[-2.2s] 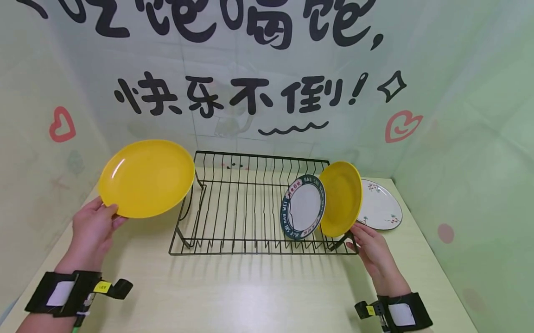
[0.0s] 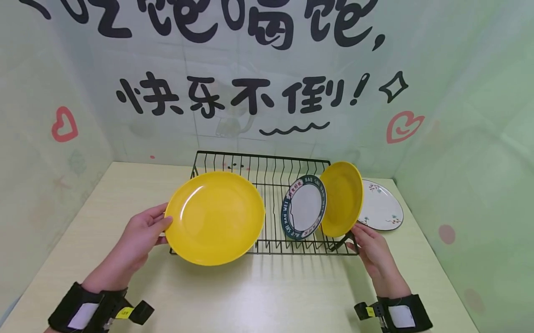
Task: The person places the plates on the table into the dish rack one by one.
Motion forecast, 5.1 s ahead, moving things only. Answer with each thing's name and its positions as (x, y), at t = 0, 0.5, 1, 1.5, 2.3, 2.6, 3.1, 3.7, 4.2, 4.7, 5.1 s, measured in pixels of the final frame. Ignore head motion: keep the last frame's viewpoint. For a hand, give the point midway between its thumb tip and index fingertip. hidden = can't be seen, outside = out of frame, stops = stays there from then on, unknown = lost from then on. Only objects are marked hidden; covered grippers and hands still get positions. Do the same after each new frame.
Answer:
yellow plate: (214, 218) (231, 226) (242, 233) (254, 235) (260, 230) (258, 228) (260, 228) (272, 223) (276, 222) stops
left hand: (174, 206) (188, 215) (197, 220) (209, 220) (216, 218) (214, 219) (212, 215) (183, 193) stops
right hand: (343, 220) (343, 219) (358, 218) (332, 212) (301, 217) (299, 218) (302, 215) (314, 212) (319, 212) stops

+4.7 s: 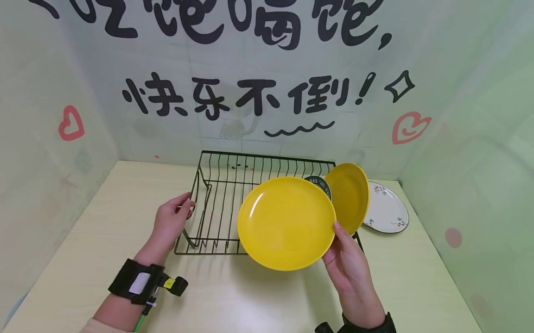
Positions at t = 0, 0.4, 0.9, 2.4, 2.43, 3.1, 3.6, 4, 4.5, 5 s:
yellow plate: (287, 224) (288, 221) (298, 212) (296, 185) (295, 185) (283, 192) (282, 196) (279, 197) (275, 200) (274, 200)
right hand: (327, 214) (329, 213) (333, 208) (312, 175) (312, 175) (297, 179) (295, 181) (292, 183) (283, 188) (282, 187)

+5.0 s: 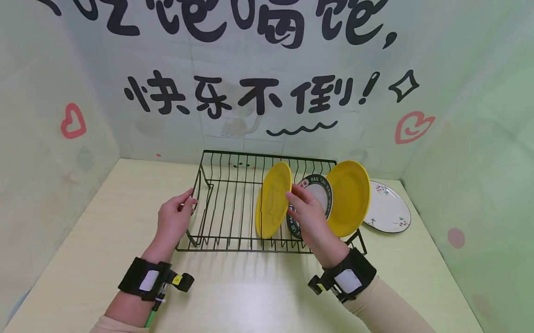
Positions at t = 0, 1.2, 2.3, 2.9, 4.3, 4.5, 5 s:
right hand: (284, 187) (363, 181) (408, 192) (391, 206) (392, 223) stops

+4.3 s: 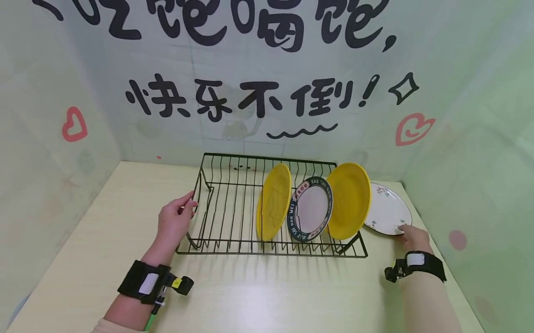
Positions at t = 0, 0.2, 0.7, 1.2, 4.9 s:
white floral plate with thin black rim: (386, 209) (387, 208) (387, 209) (388, 208) (394, 157)
right hand: (392, 226) (391, 228) (391, 228) (394, 227) (416, 168)

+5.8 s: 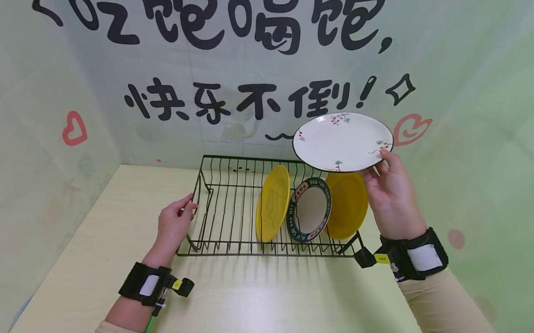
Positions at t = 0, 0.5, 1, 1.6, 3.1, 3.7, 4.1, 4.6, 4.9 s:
white floral plate with thin black rim: (343, 142) (317, 149) (291, 159) (271, 175) (255, 186) (251, 189) (252, 189) (248, 196) (246, 199)
right hand: (373, 146) (345, 145) (319, 149) (294, 161) (268, 168) (262, 169) (262, 171) (257, 176) (254, 178)

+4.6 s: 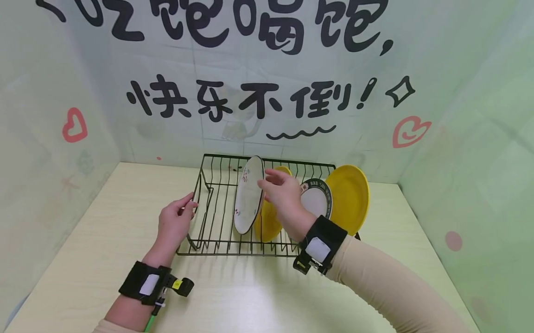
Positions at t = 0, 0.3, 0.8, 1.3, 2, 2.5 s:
right hand: (258, 174) (256, 176) (251, 185) (247, 186) (279, 198) unknown

